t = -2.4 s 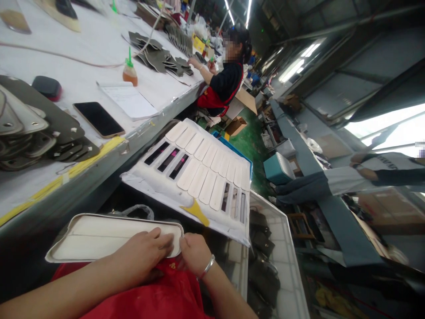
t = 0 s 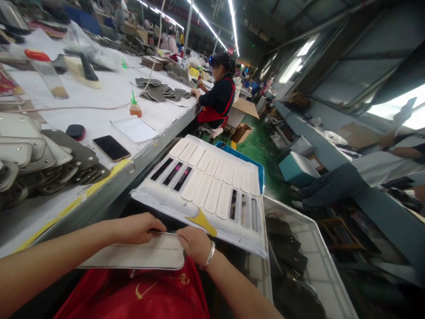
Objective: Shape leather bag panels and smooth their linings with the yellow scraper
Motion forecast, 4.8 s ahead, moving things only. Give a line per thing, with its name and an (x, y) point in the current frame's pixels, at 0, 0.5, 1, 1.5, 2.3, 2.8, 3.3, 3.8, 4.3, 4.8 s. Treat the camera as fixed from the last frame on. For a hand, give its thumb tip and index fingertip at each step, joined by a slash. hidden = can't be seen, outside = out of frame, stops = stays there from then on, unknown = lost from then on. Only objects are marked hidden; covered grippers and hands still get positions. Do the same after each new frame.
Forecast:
olive leather bag with white-lined base: (133, 254) (140, 261) (145, 259) (135, 251) (121, 245) (115, 243) (125, 245) (119, 242) (122, 244) (121, 240)
left hand: (149, 236)/(163, 240) (158, 240)/(168, 242) unknown
right hand: (178, 237)/(177, 241) (176, 246)/(173, 241) (171, 234)/(171, 236) (152, 232)/(145, 234) (133, 226)/(126, 230) (111, 225)/(104, 229) (121, 228)/(114, 229) (169, 259)/(169, 244) (168, 266)/(164, 271) (162, 260)/(167, 285)

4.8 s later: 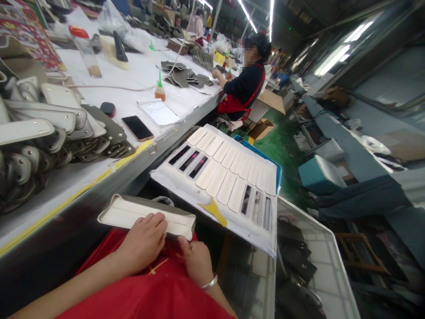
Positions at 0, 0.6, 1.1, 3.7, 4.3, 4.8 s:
olive leather bag with white-lined base: (146, 211) (144, 209) (153, 207) (148, 204) (147, 209) (172, 220)
left hand: (163, 230)/(164, 233) (163, 226)/(165, 229) (154, 226)/(154, 226) (113, 213)/(110, 220) (110, 216)/(115, 207) (165, 235)/(175, 212)
right hand: (181, 236)/(184, 258) (173, 227)/(163, 242) (176, 215)/(168, 230) unknown

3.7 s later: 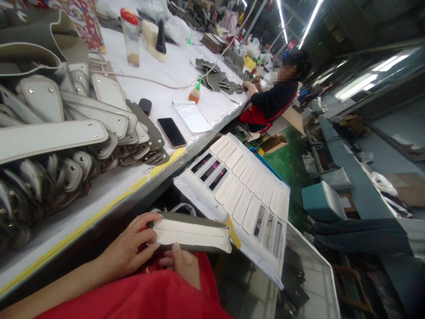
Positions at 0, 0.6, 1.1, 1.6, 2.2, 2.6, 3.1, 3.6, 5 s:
olive leather bag with white-lined base: (189, 234) (187, 239) (206, 251) (192, 244) (210, 246) (212, 239) (207, 238) (204, 241) (205, 252)
yellow scraper: (232, 232) (232, 232) (232, 232) (230, 231) (255, 262) (238, 242) (236, 243) (234, 241) (239, 242)
left hand: (155, 241)/(151, 248) (152, 243)/(156, 233) (199, 268)/(209, 242) (215, 265)/(218, 234) (242, 249)/(240, 239) (239, 214)/(247, 234) (237, 217)/(237, 231) (231, 225)/(224, 237) (238, 233)/(231, 235)

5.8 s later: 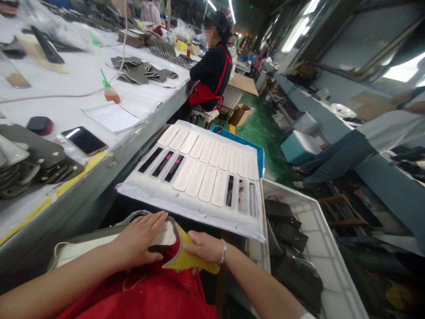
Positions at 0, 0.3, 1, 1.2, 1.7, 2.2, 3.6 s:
olive leather bag with white-lined base: (106, 241) (104, 245) (104, 241) (101, 241) (102, 245) (98, 249) (103, 250)
yellow scraper: (187, 254) (181, 241) (173, 240) (172, 240) (177, 254) (187, 208) hidden
left hand: (157, 252)/(166, 215) (161, 245)/(166, 216) (151, 258)/(163, 216) (154, 257)/(162, 215) (158, 247)/(161, 215) (154, 249)/(160, 222) (127, 258)/(136, 228)
right hand: (183, 250)/(187, 247) (176, 244)/(181, 239) (166, 236)/(171, 239) (164, 235)/(170, 237) (172, 235)/(174, 242) (178, 202)/(181, 202) unknown

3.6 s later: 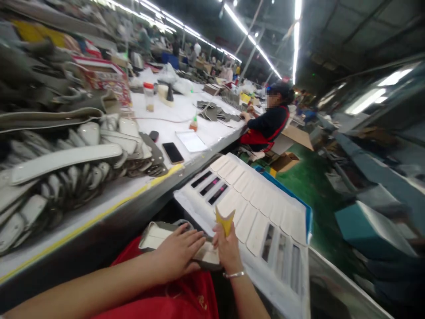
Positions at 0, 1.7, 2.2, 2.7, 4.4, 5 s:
olive leather bag with white-lined base: (176, 245) (184, 248) (187, 251) hidden (178, 248) (177, 249)
yellow scraper: hidden (157, 214) (164, 217) (168, 228) hidden (169, 281)
left hand: (191, 263)/(200, 238) (136, 238)/(147, 238) (145, 251)/(148, 245) unknown

